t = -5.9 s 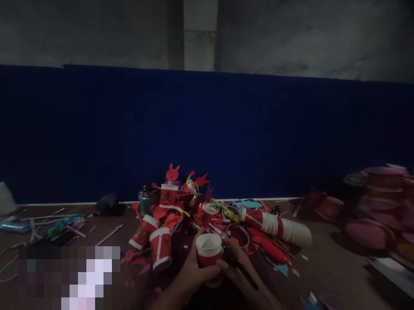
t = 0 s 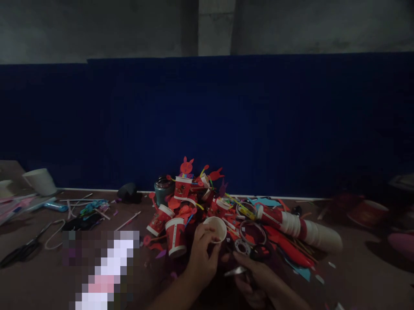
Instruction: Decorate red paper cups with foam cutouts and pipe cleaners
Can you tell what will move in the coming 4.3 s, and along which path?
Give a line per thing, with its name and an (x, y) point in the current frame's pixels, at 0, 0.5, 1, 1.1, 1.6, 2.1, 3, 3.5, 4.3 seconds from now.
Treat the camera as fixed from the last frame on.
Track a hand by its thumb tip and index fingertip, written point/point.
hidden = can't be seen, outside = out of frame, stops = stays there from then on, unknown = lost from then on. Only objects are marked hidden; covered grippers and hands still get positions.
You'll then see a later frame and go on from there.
black-handled scissors: (243, 273) (242, 277) (244, 277) (245, 277) (249, 273) (246, 279) (248, 275) (253, 269) (255, 265)
left hand: (217, 243)/(220, 244) (216, 243)/(219, 244) (216, 242)/(220, 240) (216, 242)/(221, 239) (216, 243)/(221, 240) (218, 248)/(225, 244) (219, 242)/(212, 226) (222, 247)/(215, 223) (221, 247)/(211, 222)

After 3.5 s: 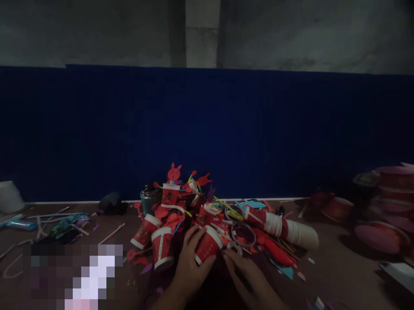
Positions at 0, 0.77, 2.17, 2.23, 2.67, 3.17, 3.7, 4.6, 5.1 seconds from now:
black-handled scissors: (240, 274) (242, 269) (243, 268) (244, 268) (227, 283) (242, 278) (239, 282) (236, 280) hidden
left hand: (211, 254)/(204, 229) (209, 254)/(199, 229) (219, 266)/(204, 227) (219, 266)/(202, 225) (213, 259)/(203, 229) (215, 256)/(201, 231) (211, 254)/(206, 230) (208, 249)/(201, 234) (214, 258)/(205, 233)

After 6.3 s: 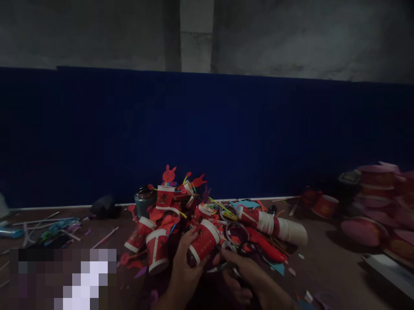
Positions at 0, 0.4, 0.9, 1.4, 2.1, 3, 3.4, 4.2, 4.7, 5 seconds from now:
black-handled scissors: (228, 269) (236, 266) (225, 268) (239, 258) (238, 266) (227, 269) (227, 270) (239, 259) (245, 258) (248, 257)
right hand: (221, 248)/(214, 265) (223, 252)/(218, 254) (219, 248)/(213, 264) (219, 250)/(215, 264) (222, 254)/(217, 260) (219, 249)/(211, 262) (218, 249)/(211, 264) (219, 249)/(215, 267) unknown

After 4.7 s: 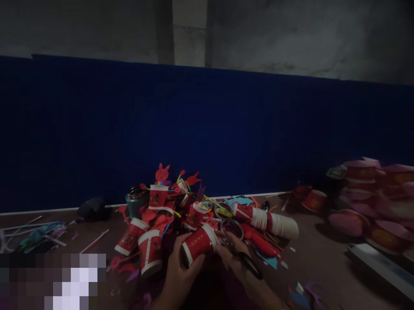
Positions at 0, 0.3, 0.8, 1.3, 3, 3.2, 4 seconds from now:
red paper cup: (199, 244) (203, 247) (203, 246) (204, 248) (207, 249) (205, 248) (185, 241)
black-handled scissors: (240, 255) (243, 254) (245, 254) (242, 248) hidden (217, 267) (216, 263)
left hand: (200, 253)/(191, 235) (204, 257)/(195, 237) (204, 257)/(195, 238) (204, 259)/(195, 238) (208, 269)/(199, 241) (207, 275)/(212, 262) (183, 258)/(192, 242)

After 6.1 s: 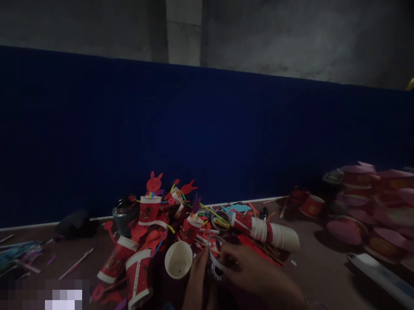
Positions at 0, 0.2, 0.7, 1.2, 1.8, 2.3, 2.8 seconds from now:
red paper cup: (179, 262) (179, 262) (179, 262) (176, 258) (189, 261) (194, 266) (194, 266)
left hand: (207, 268)/(207, 248) (213, 274)/(211, 250) (214, 290)/(218, 258) (198, 272)/(208, 253) (194, 284)/(208, 256) (206, 302)/(212, 265) (204, 286)/(214, 268)
right hand: (225, 268)/(222, 270) (225, 270)/(220, 277) (225, 259)/(219, 267) unknown

